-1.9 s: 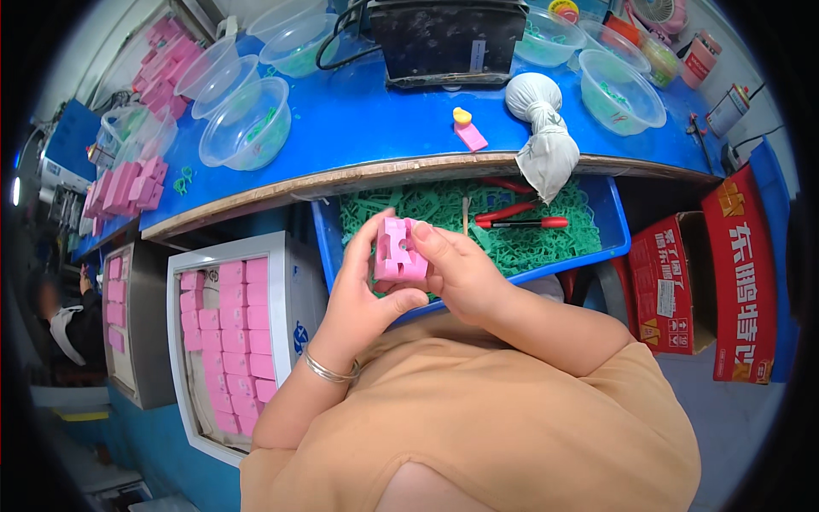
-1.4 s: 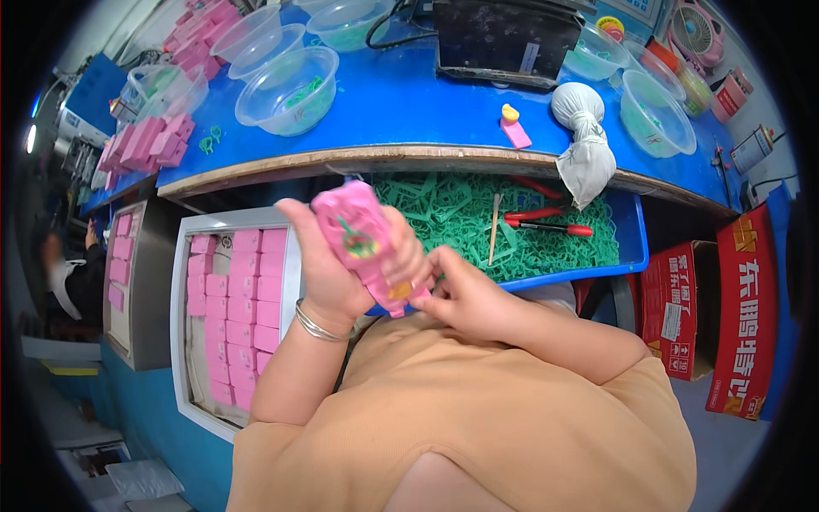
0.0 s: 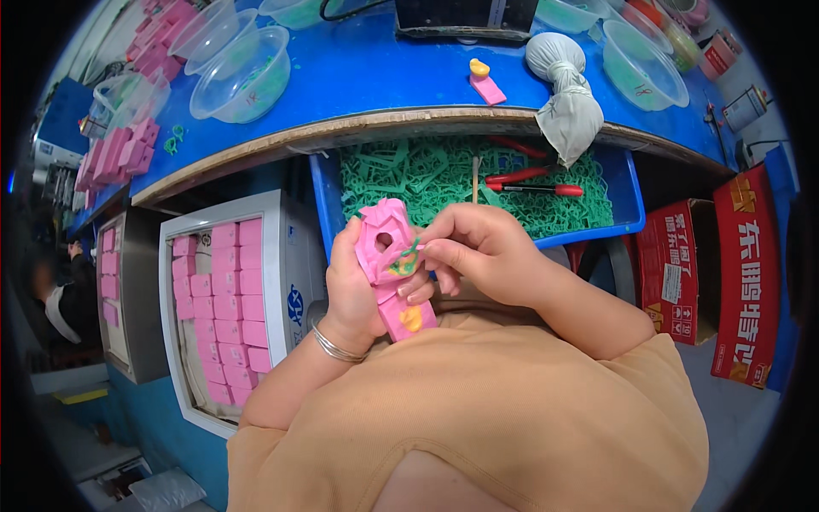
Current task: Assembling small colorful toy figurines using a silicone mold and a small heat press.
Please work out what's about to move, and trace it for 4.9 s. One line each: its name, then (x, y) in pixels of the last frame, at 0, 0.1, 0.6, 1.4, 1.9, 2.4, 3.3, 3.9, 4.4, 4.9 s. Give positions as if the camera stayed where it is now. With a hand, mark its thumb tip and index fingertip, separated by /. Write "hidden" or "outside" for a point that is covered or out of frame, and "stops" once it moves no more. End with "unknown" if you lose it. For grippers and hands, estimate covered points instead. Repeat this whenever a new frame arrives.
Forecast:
pink silicone mold: (393, 266) (392, 265) (398, 263) (402, 255) (411, 261) (415, 255) (412, 266) (418, 257) (348, 124) (381, 70)
small green molded ring: (407, 257) (403, 255) (416, 262) (418, 269) (419, 274) (415, 270) (425, 274) (429, 283) (474, 185) (466, 201)
left hand: (352, 212)/(417, 237) (353, 210)/(421, 236) (351, 210)/(412, 225) (444, 265)/(426, 219) (372, 222)/(420, 209) (384, 226)/(425, 215) (372, 234)/(421, 217) (389, 250)/(424, 214) (368, 117)/(330, 85) (424, 150)/(407, 97)
right hand: (428, 248)/(423, 251) (432, 239)/(429, 249) (436, 235)/(439, 244) (413, 297)/(428, 281) (447, 267)/(442, 231) (434, 284)/(442, 277) (442, 279)/(448, 271) (440, 294)/(441, 277) (497, 200)/(478, 184) (479, 218)/(469, 199)

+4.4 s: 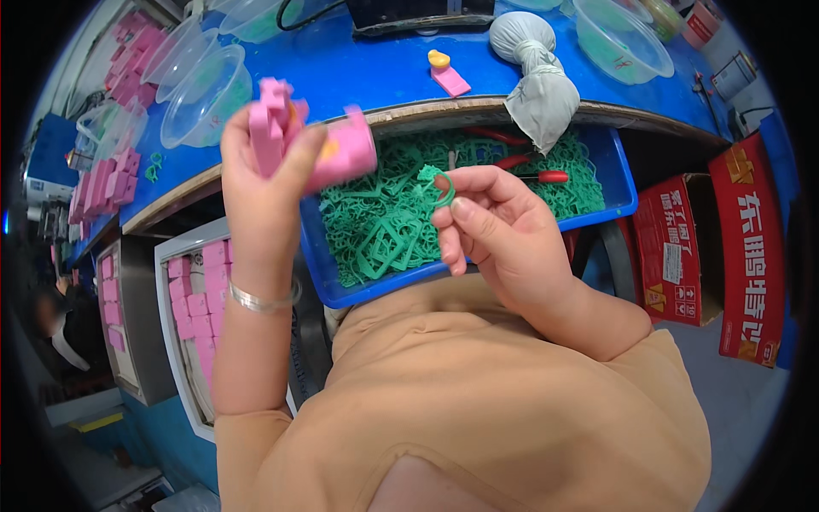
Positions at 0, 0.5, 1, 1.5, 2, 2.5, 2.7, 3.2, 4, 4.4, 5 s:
pink silicone mold: (305, 138) (333, 78) stops
small green molded ring: (438, 187) (431, 204) (410, 241) (417, 242) (423, 250) (417, 249) (418, 250) (421, 255) (427, 250) (425, 247) (416, 245)
left hand: (321, 129)/(283, 102) (375, 159)/(355, 104) (407, 261)/(402, 211) (415, 268)/(407, 219) (419, 272)/(415, 233) (411, 272)/(400, 239) (414, 271)/(403, 246) (418, 275)/(415, 247) (417, 271)/(415, 256) (416, 272)/(410, 256) (412, 265)/(399, 250)
right hand: (463, 200)/(443, 184) (446, 221)/(434, 202) (429, 257)/(417, 241) (426, 254)/(411, 240) (425, 259)/(404, 243) (423, 268)/(405, 251) (418, 269)/(400, 249) (413, 273)/(394, 254) (421, 251)/(400, 234) (425, 249)/(409, 233) (423, 261)/(412, 244)

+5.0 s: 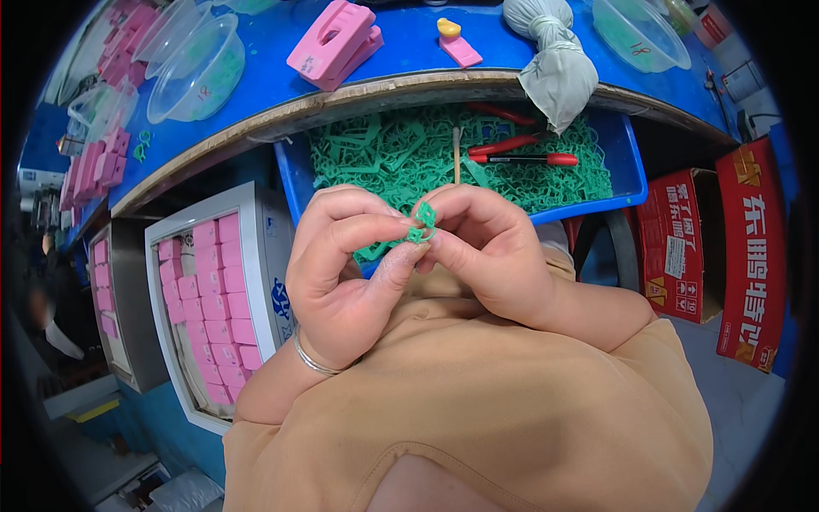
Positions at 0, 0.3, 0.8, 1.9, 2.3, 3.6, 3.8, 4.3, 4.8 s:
small green molded ring: (422, 224) (420, 226) (418, 230) (403, 237) (404, 239) (406, 230) (420, 236) (420, 242) (424, 244)
left hand: (417, 246)/(404, 228) (416, 248)/(402, 230) (414, 248)/(401, 234) (434, 263)/(414, 251) (432, 262)/(418, 250) (421, 252)/(415, 241) (410, 249)/(409, 235) stops
right hand: (430, 242)/(417, 222) (423, 250)/(412, 231) (420, 256)/(412, 243) (438, 252)/(425, 237) (452, 255)/(425, 246) (439, 246)/(434, 224) (432, 241)/(426, 218) (418, 256)/(420, 242) (418, 260)/(419, 247)

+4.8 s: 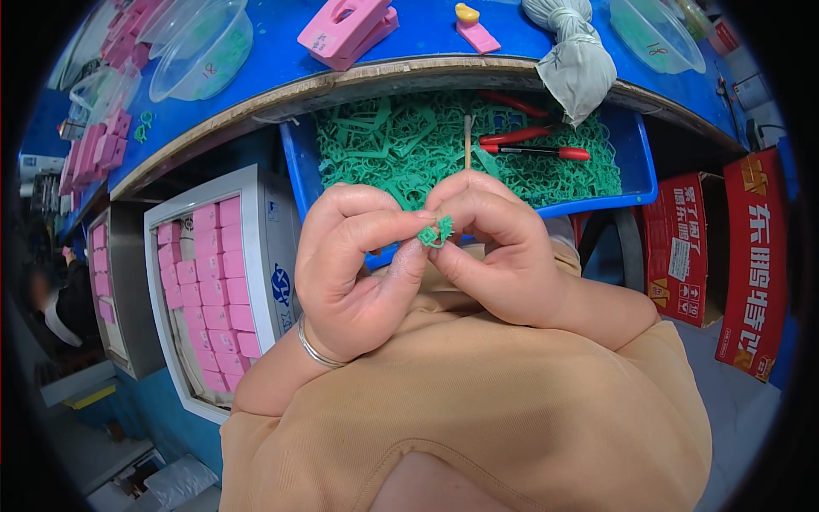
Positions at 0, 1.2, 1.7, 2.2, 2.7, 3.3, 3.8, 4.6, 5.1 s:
pink silicone mold: (348, 27) (348, 27) (348, 27) (348, 27) (356, 22) (318, 153) (360, 207) (380, 233) (436, 199)
small green molded ring: (435, 232) (403, 191) (440, 276) hidden hidden hidden hidden hidden hidden
white cloth powder pouch: (572, 50) (572, 50) (572, 50) (572, 50) (572, 50) (572, 50) (382, 141) (579, 27) (579, 27)
left hand: (419, 240)/(419, 216) (402, 207)/(396, 201) (422, 241)/(425, 237) (169, 105)/(168, 117) (376, 56)/(322, 18) (259, 89)/(340, 82) (304, 98)/(378, 92) (321, 167)/(440, 125) (411, 200)/(399, 133)
right hand: (427, 248)/(430, 235) (435, 231)/(425, 241) (444, 194)/(459, 236) (439, 188)/(444, 236) (418, 243)/(420, 227) (508, 90)/(536, 30) (465, 184)/(435, 109) (456, 178)/(453, 89) (445, 193)/(447, 152)

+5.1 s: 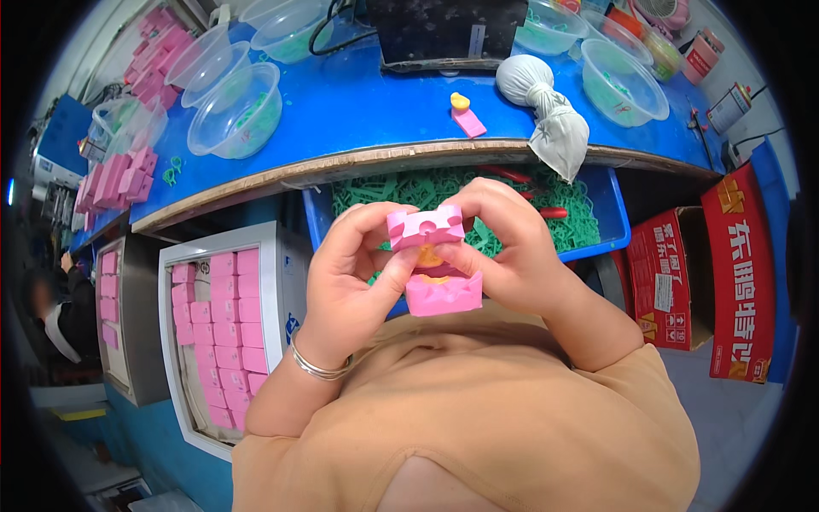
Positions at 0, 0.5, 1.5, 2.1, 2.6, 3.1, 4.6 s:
pink silicone mold: (434, 260) (406, 266) (409, 278) (414, 279) (431, 302) (422, 280) (410, 287)
small pink and yellow mold insert: (466, 116) (464, 117) (413, 252) (410, 245) (416, 257) (421, 266) (405, 267)
left hand: (415, 261)/(407, 210) (400, 267)/(391, 232) (379, 269)/(402, 229) (384, 278)/(401, 232) (418, 289)/(413, 255) (418, 282)/(408, 265) (390, 254)/(390, 234)
right hand: (441, 255)/(442, 223) (463, 134)/(483, 121) (438, 267)/(431, 252) (438, 243)/(423, 234) (400, 266)/(428, 246) (409, 212)/(414, 235) (399, 291)/(401, 283)

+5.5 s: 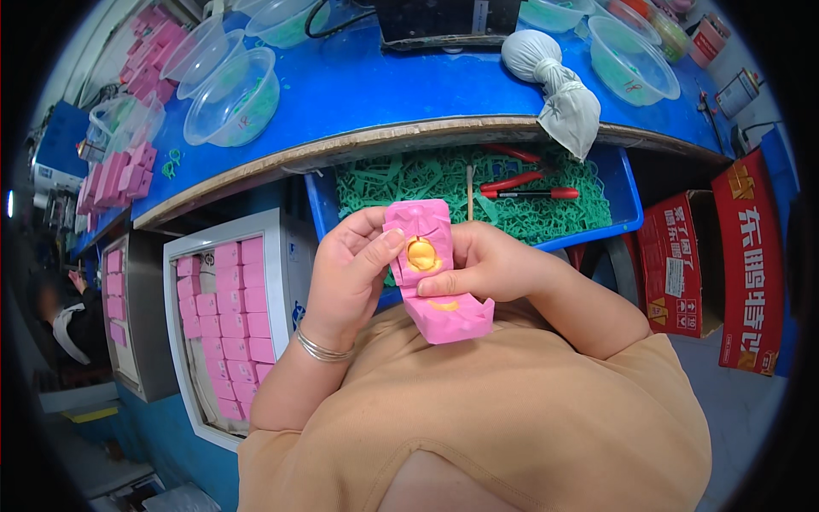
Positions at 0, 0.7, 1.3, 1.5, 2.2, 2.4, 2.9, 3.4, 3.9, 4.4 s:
pink silicone mold: (431, 271) (428, 272) (432, 266) (431, 265) (433, 267) (433, 266) (431, 263) (412, 239) stops
left hand: (398, 234)/(406, 213) (420, 259)/(429, 232) (432, 262)/(423, 230) (431, 264)/(418, 240) (434, 270)/(420, 247) (435, 269)/(421, 246) (433, 265)/(422, 239) (404, 243)/(403, 206) (412, 254)/(400, 200) (411, 255)/(398, 209)
right hand: (418, 287)/(406, 276) (417, 288)/(421, 277) (429, 235)/(426, 219) (426, 234)/(423, 221) (429, 241)/(414, 229) (427, 240)/(415, 227) (431, 238)/(420, 222) (435, 235)/(427, 210) (431, 243)/(436, 215) (425, 259)/(427, 210)

